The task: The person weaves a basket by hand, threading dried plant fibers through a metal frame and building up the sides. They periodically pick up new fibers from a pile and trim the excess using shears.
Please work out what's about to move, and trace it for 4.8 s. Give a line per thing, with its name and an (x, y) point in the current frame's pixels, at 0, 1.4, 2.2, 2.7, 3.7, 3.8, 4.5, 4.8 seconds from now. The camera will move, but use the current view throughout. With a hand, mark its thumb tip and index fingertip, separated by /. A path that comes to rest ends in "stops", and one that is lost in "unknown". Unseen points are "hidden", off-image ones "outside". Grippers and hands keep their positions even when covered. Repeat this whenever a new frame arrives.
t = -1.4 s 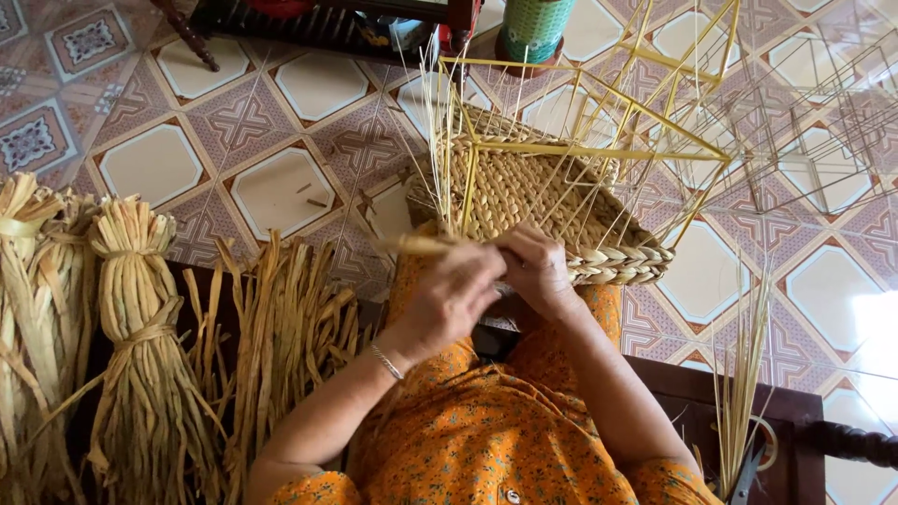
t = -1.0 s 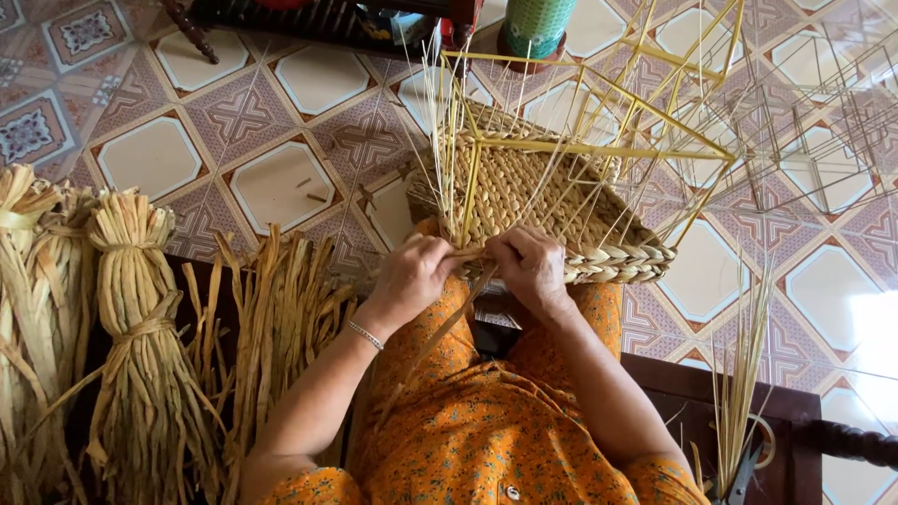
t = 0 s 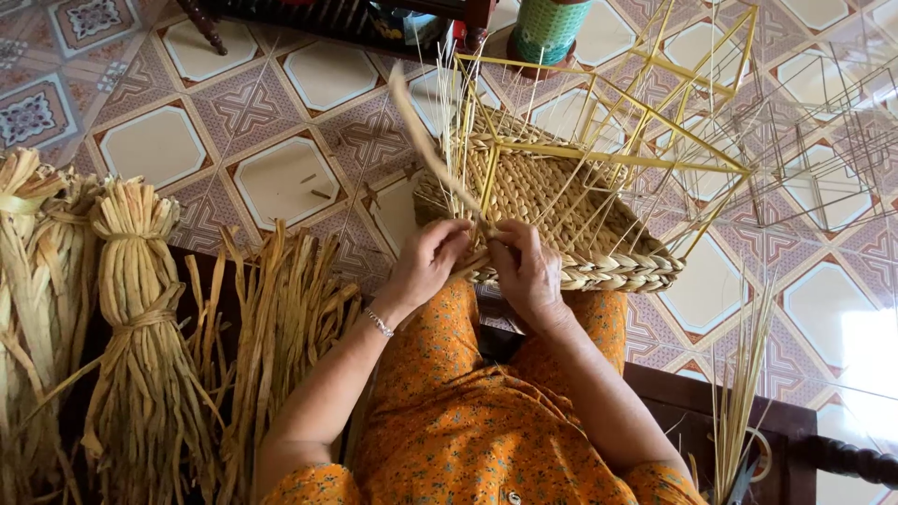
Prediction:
woven basket on yellow metal frame: (564, 194) (560, 201) (555, 200) (561, 191) (540, 177) (536, 181) (531, 183) (523, 181)
dried plant fiber strand: (428, 151) (436, 200) (335, 269) (441, 204) (559, 284) (579, 290) (557, 303) (612, 330)
left hand: (464, 241)/(472, 232) (403, 250)/(413, 263) (441, 262)/(437, 256) (442, 236)/(441, 228) (400, 195)/(371, 167) (409, 203)/(387, 180) (553, 239)/(561, 237) (617, 250)/(624, 253)
right hand: (496, 238)/(504, 225) (479, 241)/(487, 233) (479, 248)/(478, 243) (496, 234)/(496, 234) (692, 237)/(700, 213) (683, 244)/(711, 212) (655, 251)/(657, 236) (661, 248)/(661, 243)

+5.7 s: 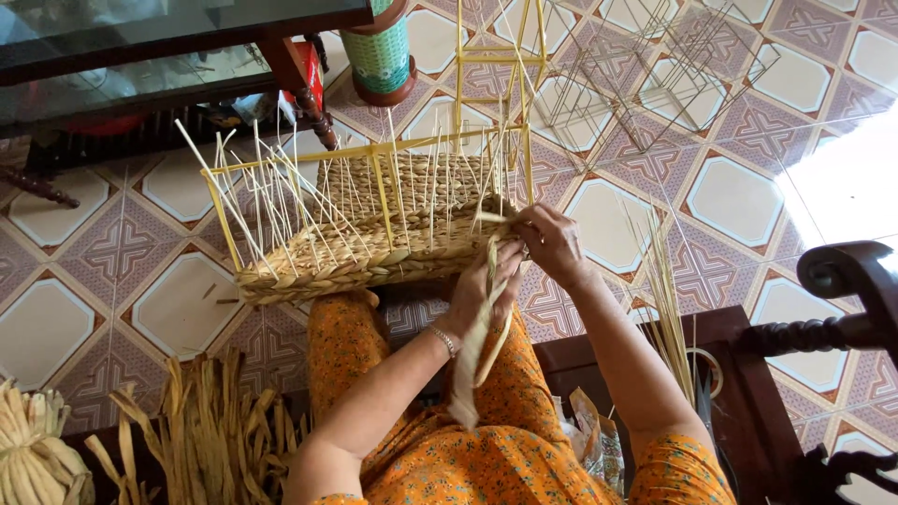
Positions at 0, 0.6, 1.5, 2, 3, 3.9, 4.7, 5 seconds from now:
woven basket on yellow metal frame: (376, 220) (380, 217) (385, 214) (388, 212) (391, 213) (398, 208) (399, 204) (386, 215)
dried plant fiber strand: (480, 320) (375, 232) (382, 250) (385, 248) (437, 257) (449, 249) (453, 247) hidden
dried plant fiber strand: hidden hidden hidden hidden hidden hidden (280, 324) (334, 317)
left hand: (509, 267)/(519, 248) (473, 244)/(475, 237) (510, 235)/(509, 233) (511, 236)/(503, 246) (419, 287)/(428, 253) (224, 420)/(221, 410) (269, 360)/(288, 356) (442, 274)/(443, 259)

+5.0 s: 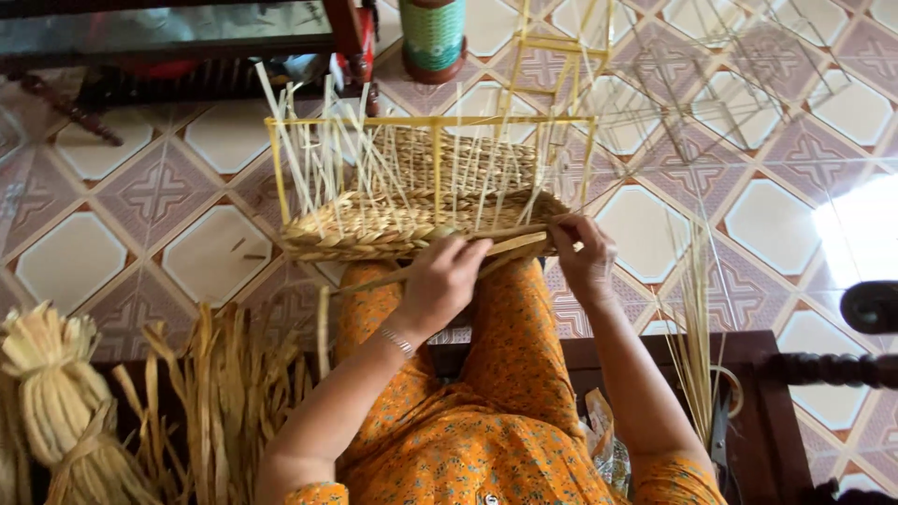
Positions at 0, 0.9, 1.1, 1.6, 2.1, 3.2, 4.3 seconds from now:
dried plant fiber strand: (368, 283) (369, 262) (369, 263) (375, 260) (369, 267) (333, 298) (390, 279)
left hand: (478, 255)/(482, 240) (536, 225)/(529, 222) (544, 228)/(546, 222) (504, 248)/(547, 232) (518, 211)/(517, 193) (502, 224)/(511, 201) (487, 274)/(481, 243)
right hand: (556, 225)/(559, 219) (554, 238)/(561, 233) (560, 228)/(560, 221) (534, 205)/(539, 202) (536, 217)/(536, 212) (534, 219)/(536, 224) (530, 225)/(519, 209)

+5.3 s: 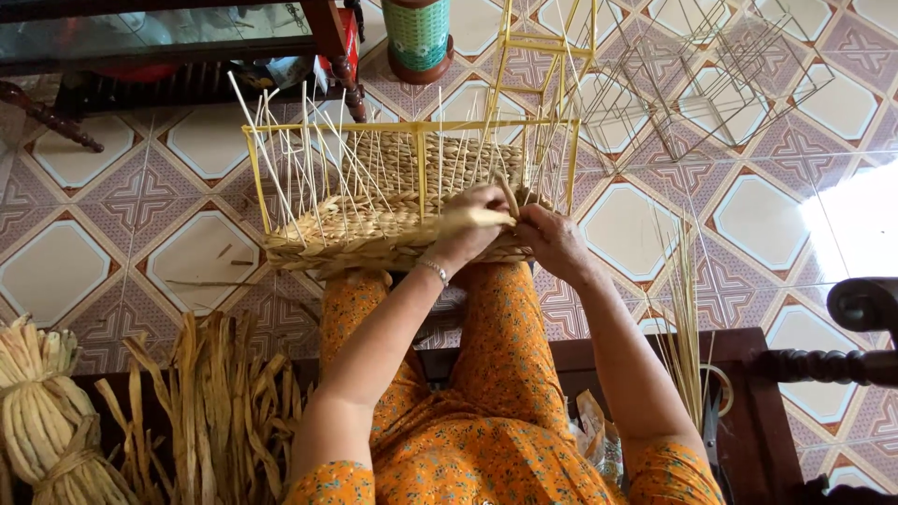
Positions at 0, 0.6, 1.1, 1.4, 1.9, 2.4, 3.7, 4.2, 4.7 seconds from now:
woven basket on yellow metal frame: (415, 194) (419, 193) (420, 192) (425, 192) (421, 191) (425, 190) (433, 191) (448, 198) (439, 178)
dried plant fiber strand: (456, 222) (478, 270) (359, 299) (352, 297) (370, 285) (425, 214) (418, 301) (433, 297) (438, 283)
left hand: (512, 207)/(512, 209) (468, 244)/(466, 207) (461, 252)/(457, 230) (445, 263)/(432, 269) (480, 229)/(485, 221) (470, 223)/(472, 238) (294, 237)/(315, 229) (262, 255)/(279, 242) (212, 352)/(215, 349)
right hand: (516, 228)/(519, 223) (508, 231)/(502, 233) (502, 217)/(513, 197) (491, 223)/(490, 218) (498, 226)/(497, 218) (499, 223)/(501, 219) (508, 223)/(510, 221) (536, 220)/(538, 226) (554, 214)/(552, 221)

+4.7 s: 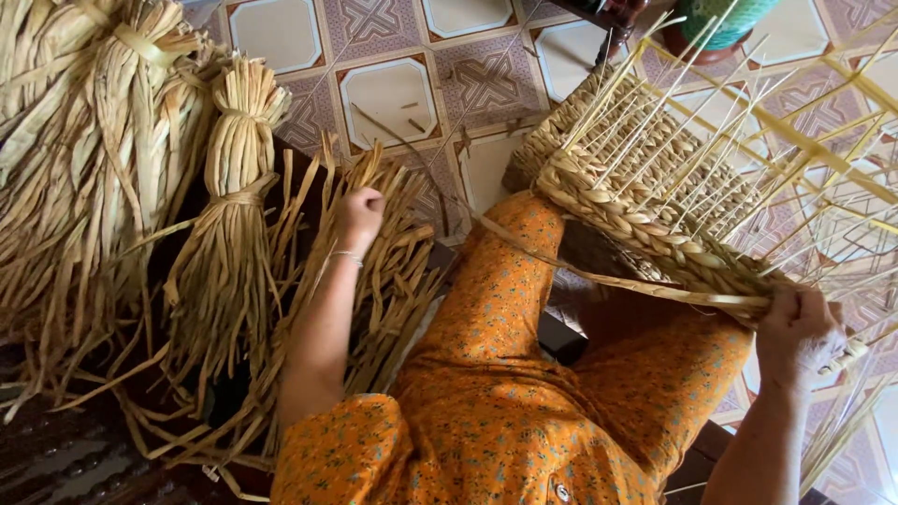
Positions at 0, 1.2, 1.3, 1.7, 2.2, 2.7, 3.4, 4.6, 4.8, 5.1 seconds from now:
woven basket on yellow metal frame: (688, 189) (749, 212) (750, 212) (730, 214) (721, 212) (731, 214) (735, 216) (718, 214) (728, 219) (733, 220)
dried plant fiber strand: (368, 175) (594, 224) (604, 223) (595, 221) (589, 228) (628, 210) (660, 197) (554, 245) (595, 273) (554, 243)
left hand: (379, 203)/(382, 203) (770, 286)/(776, 275) (780, 289)/(789, 278) (762, 287)/(759, 285) (669, 285)/(668, 270) (734, 275)/(735, 274) (745, 259)/(737, 279) (670, 266)/(647, 270) (663, 221)/(641, 213) (679, 303)/(688, 269)
right hand: (792, 302)/(782, 306) (786, 311)/(798, 314) (786, 317)/(799, 317) (786, 300)/(789, 306) (760, 278)/(759, 272) (774, 287)/(778, 280) (771, 275)/(780, 270) (753, 272)/(749, 276) (760, 271)/(770, 271) (756, 272)/(743, 262)

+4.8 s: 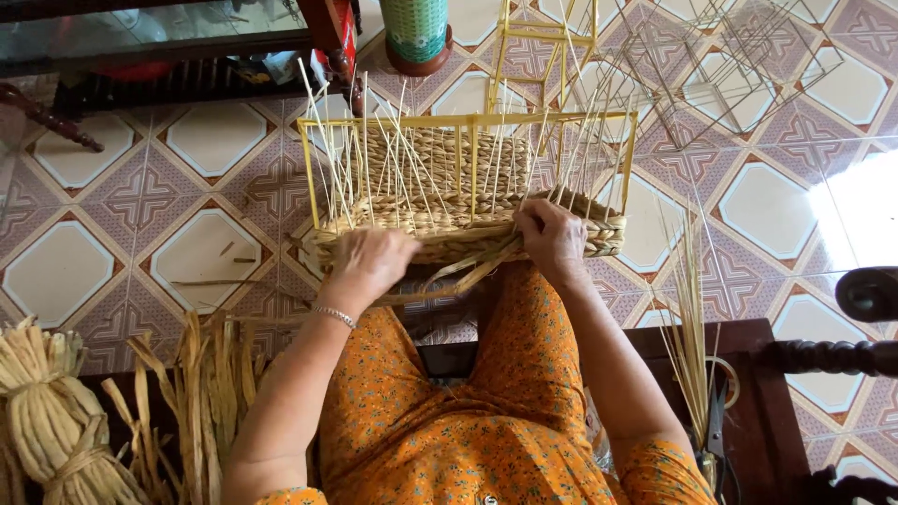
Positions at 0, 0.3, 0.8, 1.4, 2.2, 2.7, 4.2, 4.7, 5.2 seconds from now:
dried plant fiber strand: (407, 297) (354, 299) (343, 217) (395, 233) (354, 282) (456, 246) (468, 165) (418, 149) (515, 138)
left hand: (414, 229)/(397, 232) (473, 279)/(458, 251) (480, 218)/(483, 211) (480, 194)/(480, 203) (448, 230)/(457, 220) (455, 243)/(448, 235) (464, 204)/(465, 213) (459, 199)/(455, 203) (427, 234)/(432, 256)
right hand: (515, 213)/(523, 208) (520, 212)/(508, 211) (503, 233)/(500, 220) (511, 226)/(512, 214) (503, 223)/(503, 225) (498, 207)/(519, 193) (490, 208)/(491, 206) (482, 220)/(484, 205) (472, 213)/(481, 203)

